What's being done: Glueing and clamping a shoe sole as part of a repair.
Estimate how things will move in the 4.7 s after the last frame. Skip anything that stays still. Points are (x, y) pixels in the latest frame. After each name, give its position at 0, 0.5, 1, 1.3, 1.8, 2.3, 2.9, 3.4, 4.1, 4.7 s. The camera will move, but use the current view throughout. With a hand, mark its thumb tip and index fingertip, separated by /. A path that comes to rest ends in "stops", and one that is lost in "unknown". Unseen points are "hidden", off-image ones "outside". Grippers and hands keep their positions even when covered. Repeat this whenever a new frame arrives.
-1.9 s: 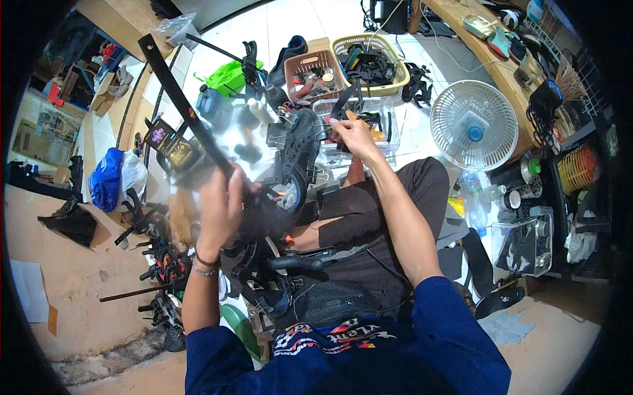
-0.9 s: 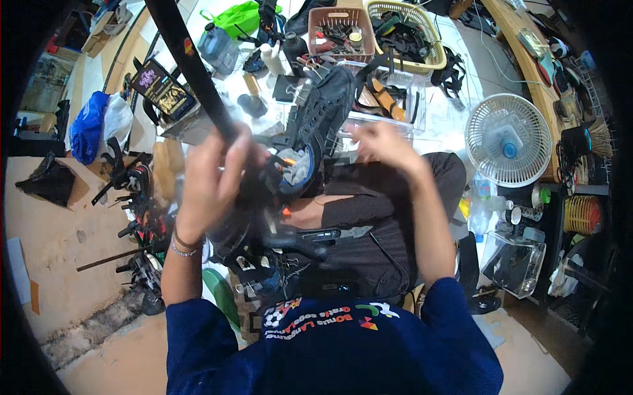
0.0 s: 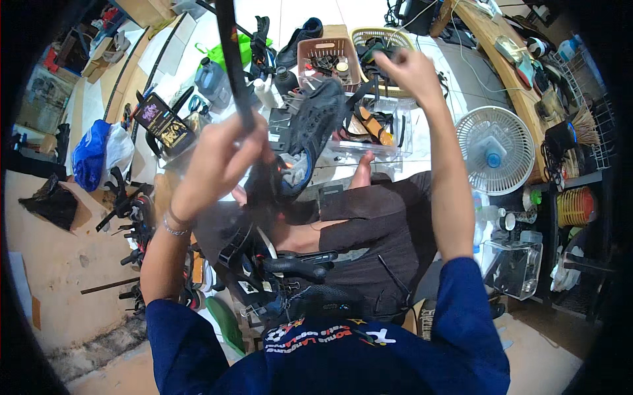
black bar clamp with orange pads: (247, 122) (290, 146) (384, 198) (370, 214) (361, 273) (368, 294) (375, 301) (366, 314) (355, 338) (350, 341)
black shoe with blue lining: (311, 133) (360, 193) (371, 236) (388, 228) (370, 230) (354, 232) (337, 221) (338, 250) stops
grey cloth rag: (294, 170) (310, 203) (318, 218) (322, 225) (328, 235) (321, 237) (313, 229) (316, 249) stops
small black spring clamp: (302, 146) (310, 160) (328, 181) (337, 191) (332, 199) (326, 196) (310, 187) (327, 213) stops
black binder clip: hidden hidden hidden hidden (386, 181) (392, 192) (399, 175) hidden hidden hidden
black binder clip: (281, 118) (316, 148) (353, 180) (373, 200) (366, 203) (356, 206) (342, 191) (353, 229) (386, 213) (388, 207)
small black pad: hidden hidden hidden hidden (344, 201) (347, 208) (351, 199) (358, 229) (358, 228) (358, 224)
left hand: (258, 129)/(260, 137) (287, 172)/(292, 164) (355, 215)/(364, 195) (345, 239)/(346, 223) (331, 276)/(344, 260) (338, 293)/(349, 280) (342, 293)/(349, 280) (336, 306)/(342, 294) (338, 321)/(333, 309) (337, 325)/(334, 313)
right hand: (374, 59)/(397, 73) (375, 112)/(392, 118) (402, 147)/(407, 150) (390, 134)/(400, 142) (371, 162)/(384, 170) (385, 175)/(392, 184) (390, 162)/(400, 167) (333, 43)/(353, 19) (371, 196)/(388, 201) (376, 190)/(394, 196)

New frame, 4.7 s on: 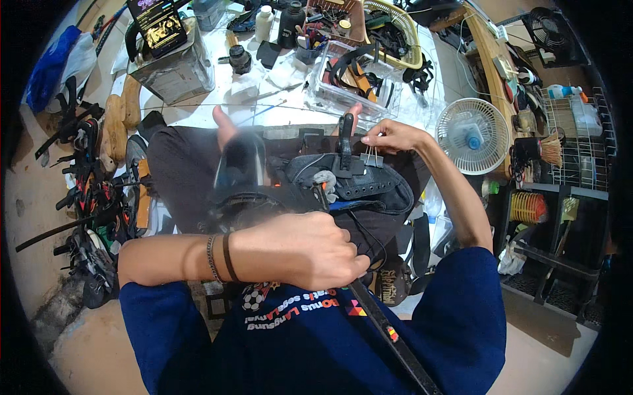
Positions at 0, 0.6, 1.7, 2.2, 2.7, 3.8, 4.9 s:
small black spring clamp: (345, 138) (342, 143) (340, 148) (415, 104) hidden hidden hidden
black binder clip: (372, 159) (370, 30) hidden hidden hidden hidden hidden
small black pad: (348, 167) (346, 171) hidden (312, 109) (306, 111) (323, 108) hidden
left hand: (341, 271)/(338, 256) (342, 272)/(336, 257) (348, 278)/(345, 264) (341, 276)/(340, 264) (340, 274)/(337, 266) (340, 276)/(352, 262) (344, 271)/(354, 261)
right hand: (364, 139)/(378, 150) (358, 28)/(377, 29) (333, 98)/(338, 114) (414, 64)/(405, 71) (306, 122)/(312, 116) (324, 121)/(332, 118) (410, 65)/(412, 48)

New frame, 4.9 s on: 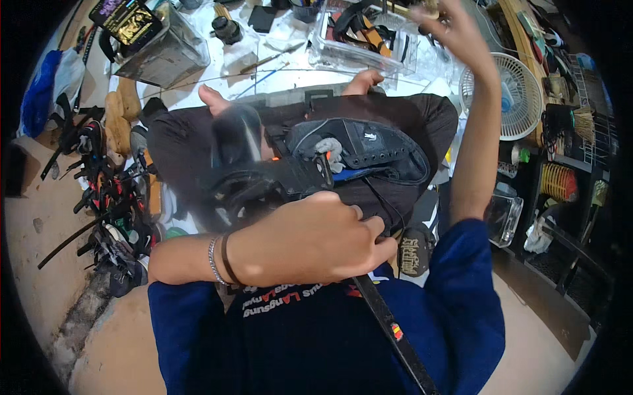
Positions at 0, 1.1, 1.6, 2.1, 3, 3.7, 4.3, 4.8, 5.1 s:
black bar clamp with orange pads: (364, 284) (472, 187) (493, 306) (492, 320) outside outside outside stops
black shoe with blue lining: (358, 151) (364, 172) (408, 208) (365, 127) (87, 72) outside outside hidden hidden
grey cloth rag: (329, 152) (399, 216) (416, 262) (402, 225) (68, 79) outside outside (355, 143) (414, 235)
left hand: (348, 256)/(359, 245) (259, 188)/(252, 147) (398, 275)/(405, 87) (336, 240)/outside unknown
right hand: (418, 15)/outside (541, 188)/(510, 121) (540, 367)/(543, 304) (524, 387)/(540, 341) unknown

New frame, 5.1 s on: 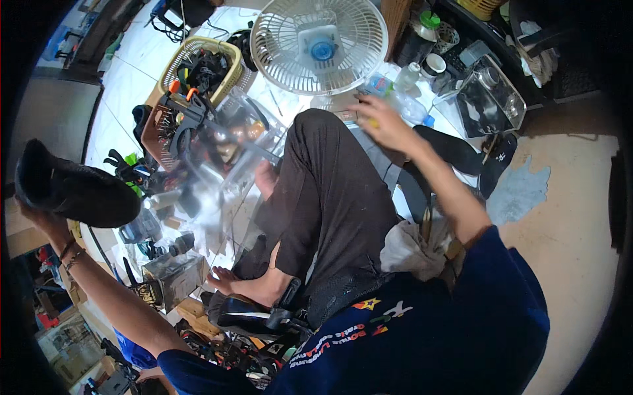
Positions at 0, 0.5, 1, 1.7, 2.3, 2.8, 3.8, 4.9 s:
black bar clamp with orange pads: (198, 117) (198, 117) (198, 117) (198, 117) (201, 122) (189, 93) (157, 196) (157, 196)
black shoe with blue lining: (77, 190) (91, 129) (127, 93) (130, 110) (134, 128) hidden hidden hidden
blue sneaker with white swoosh: (242, 318) (242, 318) (242, 318) (242, 318) (242, 318) (242, 318) (257, 319) (244, 305)
large black spring clamp: (282, 308) (282, 308) (282, 308) (282, 308) (282, 308) (282, 308) (306, 299) hidden
black binder clip: hidden hidden hidden hidden hidden (309, 313) hidden (301, 300)
black binder clip: hidden hidden hidden hidden hidden (310, 350) hidden (299, 338)
left hand: (20, 191)/(35, 152) (56, 129)/(52, 139) (133, 95)/(114, 109) (119, 284)/(118, 269) (231, 325)/(230, 323) (229, 326)/(227, 322) (258, 313)/(230, 299) (236, 301)/(221, 289)
right hand: (361, 121)/(354, 109) (342, 125)/(325, 111) (336, 110)/(321, 95) (319, 95)/(308, 77) (246, 128)/(255, 118) (206, 94)/(219, 83) (322, 297)/(303, 281) (290, 298)/(299, 277)

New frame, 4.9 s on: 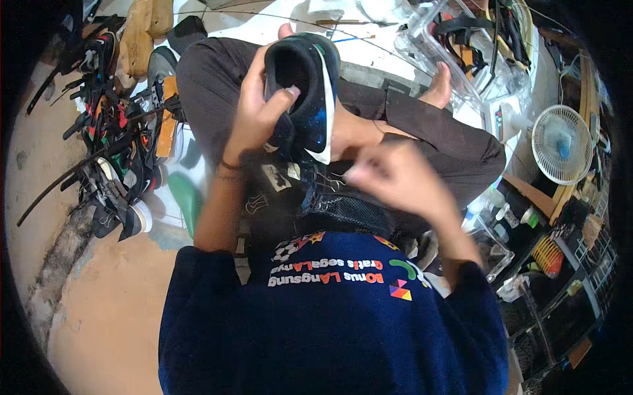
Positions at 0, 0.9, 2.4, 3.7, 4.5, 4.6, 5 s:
blue sneaker with white swoosh: (300, 109) (303, 118) (316, 119) (277, 82) (343, 101) (334, 91) (393, 115)
black binder clip: (331, 182) (322, 194) (376, 170) hidden hidden hidden hidden
black binder clip: (257, 202) (260, 197) (304, 204) (337, 167) (479, 95) (471, 85) (531, 108)
black binder clip: hidden hidden hidden hidden (416, 111) (400, 90) (463, 124)
left hand: (293, 89)/(293, 52) (288, 77)/(292, 53) (297, 65)/(276, 35) (204, 56)/(225, 40) (239, 166)/(290, 93) (296, 152)/(292, 104) (355, 180)/(366, 138)
right hand: (349, 178)/(370, 171) (379, 183)/(362, 183) (376, 190)/(393, 193) (488, 14)/(476, 19) (506, 114)/(483, 82) (493, 106)/(482, 91) (522, 131)/(531, 123)

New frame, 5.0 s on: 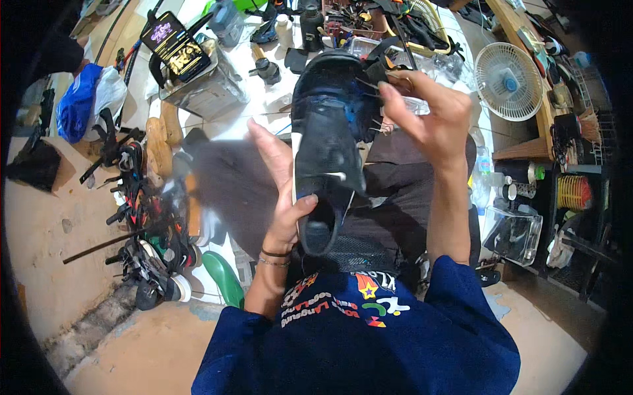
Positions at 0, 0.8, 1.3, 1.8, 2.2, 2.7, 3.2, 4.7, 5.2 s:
blue sneaker with white swoosh: (326, 148) (312, 143) (290, 134) (282, 135) (295, 126) (335, 134) (344, 152) (304, 166) (315, 179)
black binder clip: (379, 125) (346, 109) (398, 43) hidden hidden hidden hidden hidden hidden
left hand: (313, 198)/(325, 176) (308, 181)/(312, 164) (293, 172)/(294, 153) (276, 168)/(290, 156) (292, 154)/(281, 132) (319, 170)/(302, 137) (346, 212)/(305, 150) (281, 206)/(316, 174) (295, 222)/(315, 196)
right hand: (386, 91)/(394, 80) (355, 108)/(353, 126) (397, 42)/(404, 50) outside (332, 162)/(328, 167) (338, 170)/(329, 155) (378, 178)/(365, 154) (384, 166)/(369, 174) (334, 149)/(330, 139)

